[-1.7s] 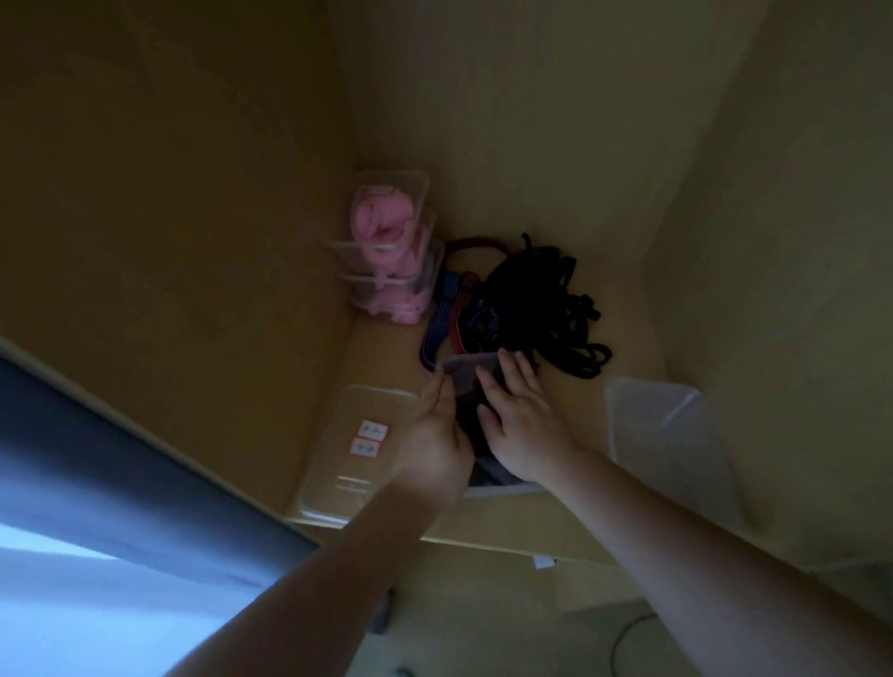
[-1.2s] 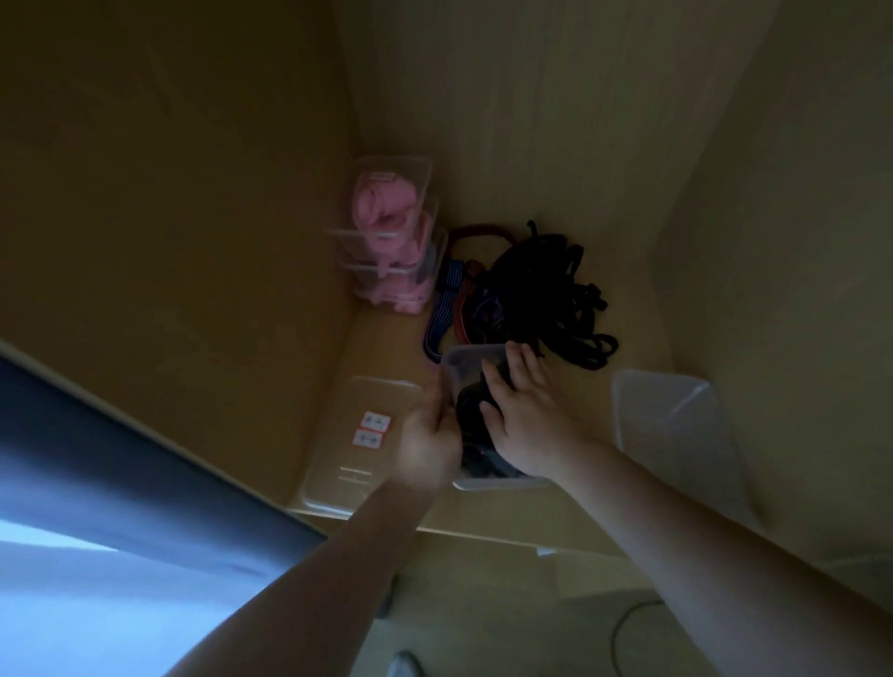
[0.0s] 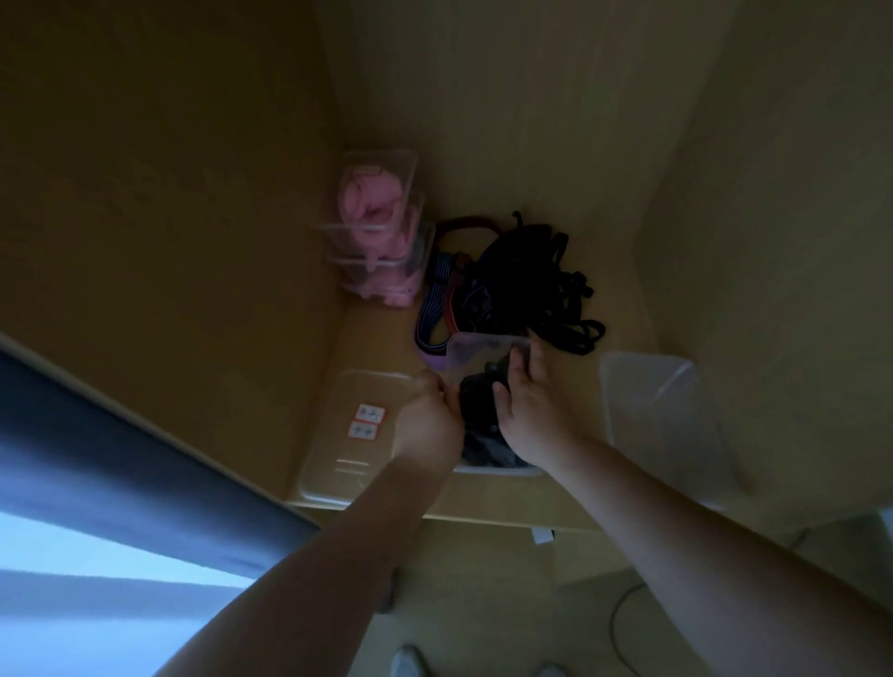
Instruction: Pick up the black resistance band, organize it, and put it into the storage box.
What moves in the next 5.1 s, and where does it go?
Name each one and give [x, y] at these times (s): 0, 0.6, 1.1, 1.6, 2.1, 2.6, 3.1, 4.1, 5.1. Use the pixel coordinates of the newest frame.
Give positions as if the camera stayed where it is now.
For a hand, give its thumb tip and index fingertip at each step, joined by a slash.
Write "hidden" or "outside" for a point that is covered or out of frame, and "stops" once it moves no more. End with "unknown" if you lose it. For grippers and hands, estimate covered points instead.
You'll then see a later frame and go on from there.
clear plastic box of dark bands: [491, 405] [494, 411] [473, 413] [425, 416] [431, 394] stops
black resistance band with hooks: [516, 274] [516, 274] [516, 274] [510, 275] [524, 262] [581, 204] [583, 107] [547, 150] [508, 261]
left hand: [447, 383]/[440, 387] [484, 378]/[472, 336] [468, 376]/[456, 337] [437, 363]/[441, 329] [457, 325]/[465, 305] [579, 210]/[551, 161] [479, 30]/[499, 37] [552, 138]/[551, 103] [472, 278]/[475, 265]
right hand: [495, 378]/[519, 342] [501, 385]/[517, 346] [478, 379]/[489, 346] [514, 322]/[531, 267] [591, 264]/[576, 258] [598, 170]/[570, 156] [641, 5]/outside [551, 162]/[551, 121] [508, 240]/[520, 239]

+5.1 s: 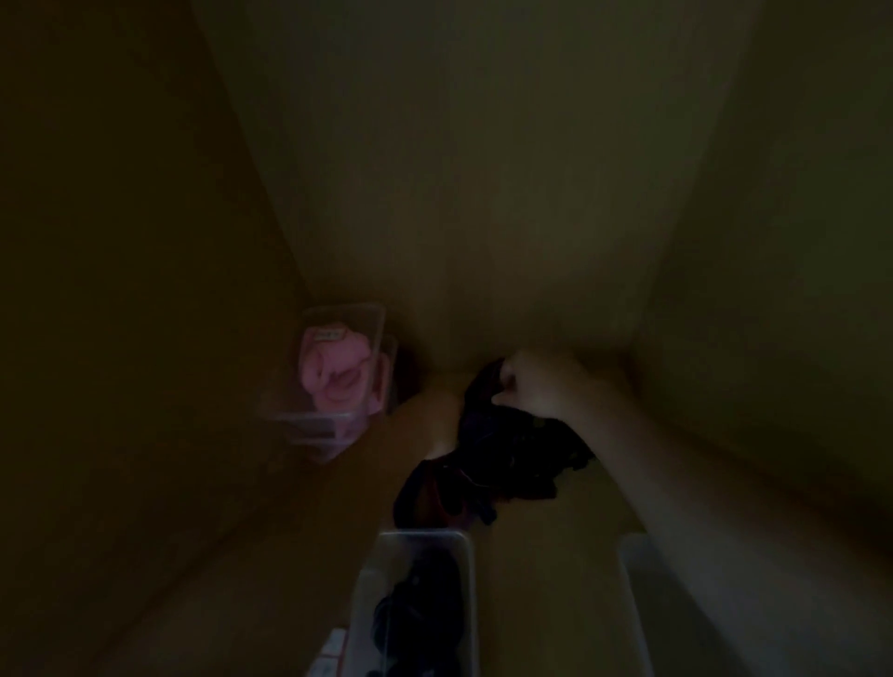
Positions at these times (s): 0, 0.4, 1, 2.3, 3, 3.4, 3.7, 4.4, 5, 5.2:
black resistance band with hooks: [491, 419] [481, 410] [536, 277] [423, 181] [487, 160] [513, 107] [463, 110] [486, 185] [426, 91] [420, 119]
left hand: [453, 433]/[456, 413] [445, 396]/[446, 397] [502, 145]/[517, 138] outside [409, 171]/[436, 136] [441, 174]/[452, 132] [398, 100]/[385, 54] [396, 221]/[420, 165] [373, 115]/[366, 72] [350, 129]/[356, 92]
right hand: [489, 394]/[502, 387] [511, 373]/[513, 381] [487, 220]/[483, 195] [412, 173]/[419, 93] [522, 187]/[486, 136] [533, 97]/[509, 77] [453, 203]/[438, 161] [514, 116]/[481, 61] [445, 203]/[416, 148] [476, 178]/[437, 146]

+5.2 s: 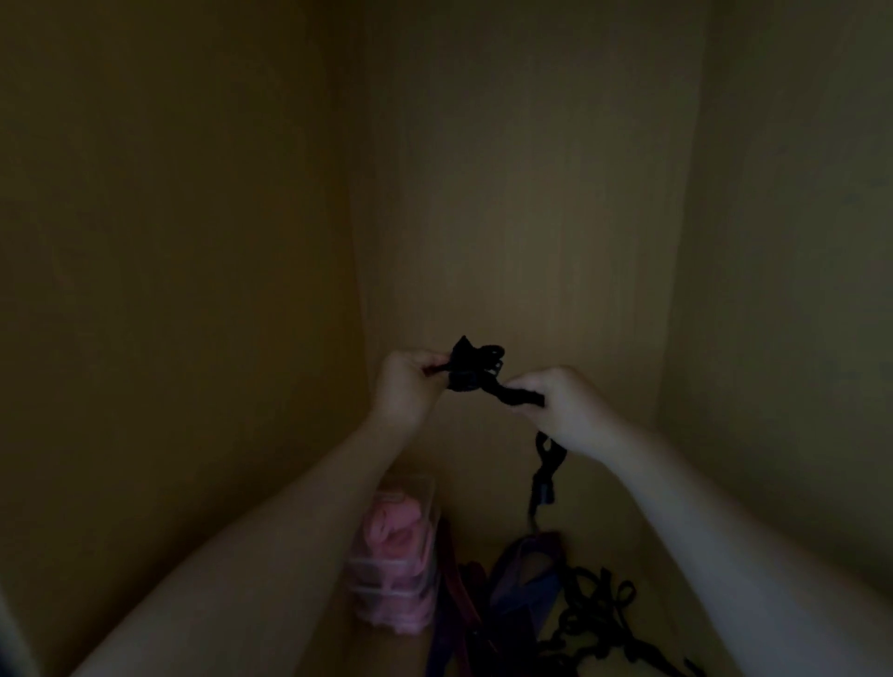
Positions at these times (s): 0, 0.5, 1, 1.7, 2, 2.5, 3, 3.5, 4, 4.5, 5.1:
black resistance band with hooks: [483, 373] [496, 401] [499, 389] [483, 355] [487, 378] [494, 410] [515, 418] [501, 416] [515, 427] [551, 447] [607, 573]
left hand: [445, 374]/[450, 357] [459, 415]/[472, 397] [487, 416]/[490, 401] [458, 360]/[456, 351] [450, 385]/[460, 366] [458, 415]/[464, 392] [486, 426]/[495, 410] [487, 417]/[497, 406] [490, 434]/[496, 422] [524, 469]/[521, 467] [600, 599]/[611, 604]
right hand: [511, 404]/[490, 386] [514, 384]/[505, 372] [502, 365]/[485, 363] [489, 440]/[479, 393] [520, 426]/[503, 389] [531, 394]/[539, 372] [524, 398]/[528, 393] [511, 418]/[505, 403] [508, 420]/[511, 404] [533, 473]/[534, 444] [601, 602]/[596, 530]

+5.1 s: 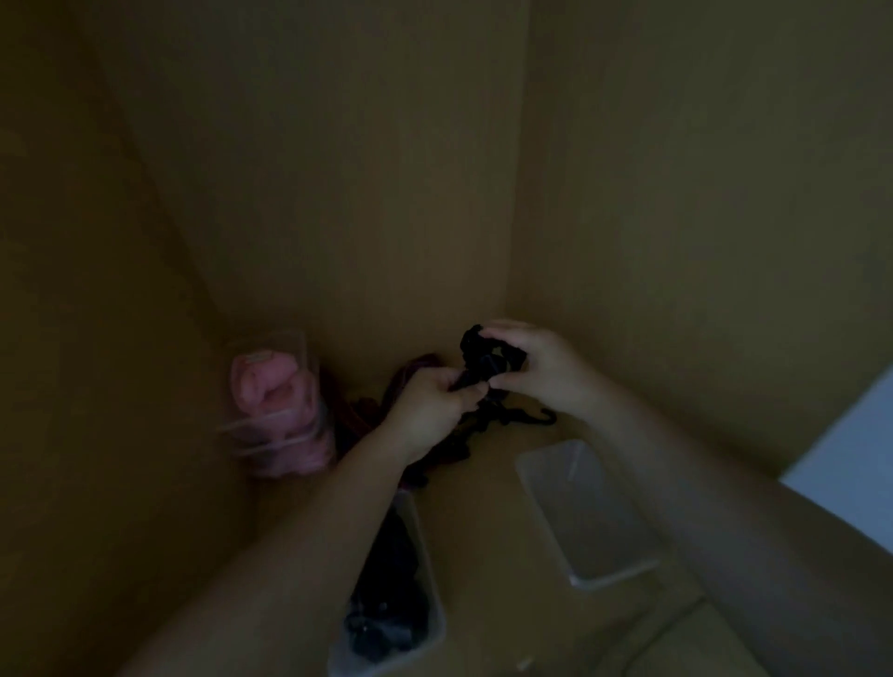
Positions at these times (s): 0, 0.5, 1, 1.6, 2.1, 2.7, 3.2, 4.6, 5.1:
black resistance band with hooks: [488, 359] [499, 432] [466, 489] [466, 499] [522, 540] [523, 540] [522, 546] [514, 523] [514, 523]
black resistance band with hooks: [500, 416] [500, 416] [500, 416] [500, 416] [500, 416] [500, 416] [500, 416] [472, 402] [433, 308]
clear plastic storage box: [586, 512] [586, 512] [580, 513] [520, 540] [517, 529] stops
left hand: [485, 380]/[494, 381] [483, 449]/[479, 442] [451, 500]/[460, 503] [448, 508]/[460, 513] [510, 551]/[492, 572] [515, 557]/[506, 513] [497, 547]/[495, 538] [417, 431]/[423, 415] [396, 261]/[398, 251]
right hand: [486, 382]/[474, 327] [504, 422]/[488, 386] [542, 517]/[557, 536] [507, 472]/[500, 475] [509, 515]/[512, 513] [538, 526]/[527, 521] [532, 516]/[522, 495] [509, 403]/[504, 407] [439, 228]/[425, 222]

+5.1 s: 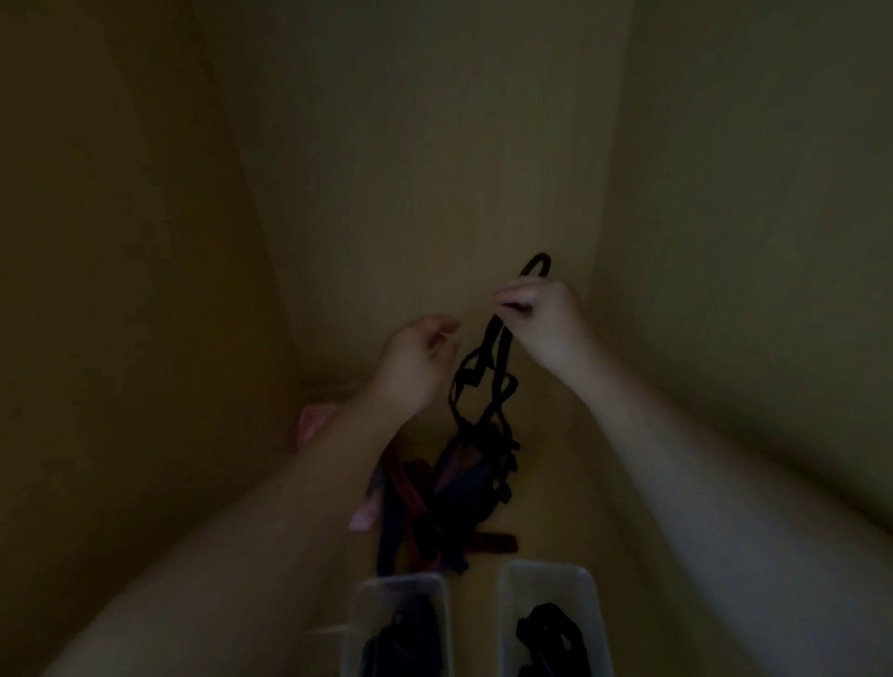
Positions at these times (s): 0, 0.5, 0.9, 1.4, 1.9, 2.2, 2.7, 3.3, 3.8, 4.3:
black resistance band with hooks: [488, 384] [460, 347] [457, 358] [440, 329] [474, 317] [463, 315] [482, 308] [437, 278] [458, 294] [420, 271]
left hand: [455, 336]/[459, 324] [436, 284]/[435, 271] [425, 280]/[421, 274] [396, 242]/[395, 243] [397, 303]/[402, 298] [397, 263]/[391, 256] [411, 252]/[424, 253] [387, 282]/[385, 284] [389, 317]/[406, 316] [346, 252]/[357, 246]
right hand: [501, 307]/[489, 299] [464, 285]/[445, 285] [436, 294]/[440, 266] [415, 307]/[415, 277] [455, 252]/[434, 254] [432, 278]/[433, 283] [449, 285]/[437, 299] [446, 288]/[423, 276] [433, 275]/[430, 273] [403, 292]/[401, 308]

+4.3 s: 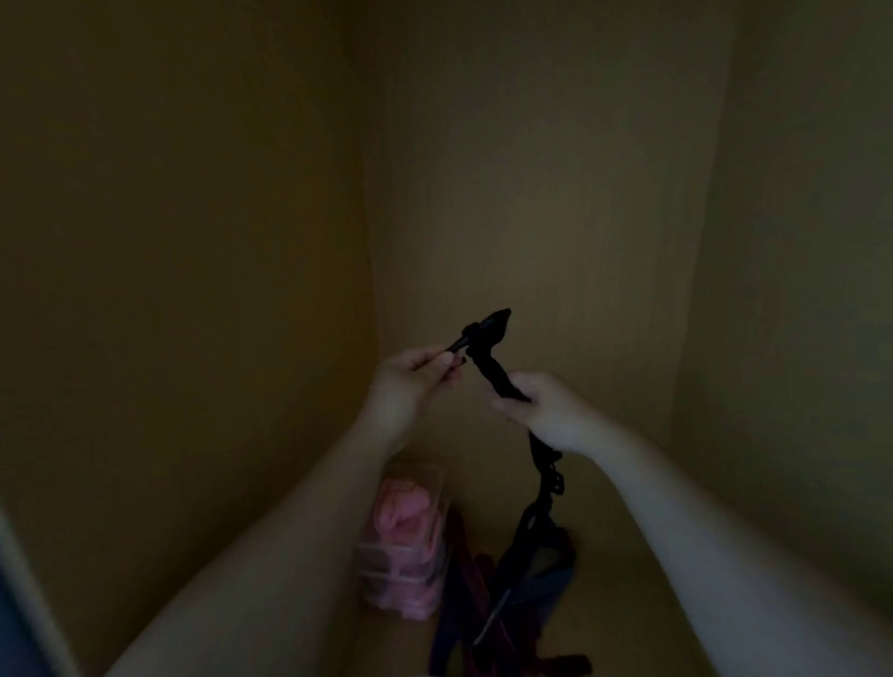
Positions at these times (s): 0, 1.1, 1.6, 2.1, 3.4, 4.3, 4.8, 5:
black resistance band with hooks: [505, 380] [512, 395] [499, 397] [497, 401] [478, 364] [504, 439] [483, 460] [481, 458]
left hand: [446, 359]/[455, 355] [462, 394]/[466, 414] [452, 370]/[459, 377] [448, 381]/[455, 381] [439, 378]/[448, 386] [471, 426]/[478, 436] [455, 432]/[461, 442] [450, 433]/[454, 427]
right hand: [490, 397]/[487, 410] [503, 397]/[483, 392] [482, 459]/[476, 411] [557, 409]/[527, 397] [493, 390]/[483, 392] [502, 382]/[493, 373] [503, 430]/[510, 420] [499, 427]/[495, 418]

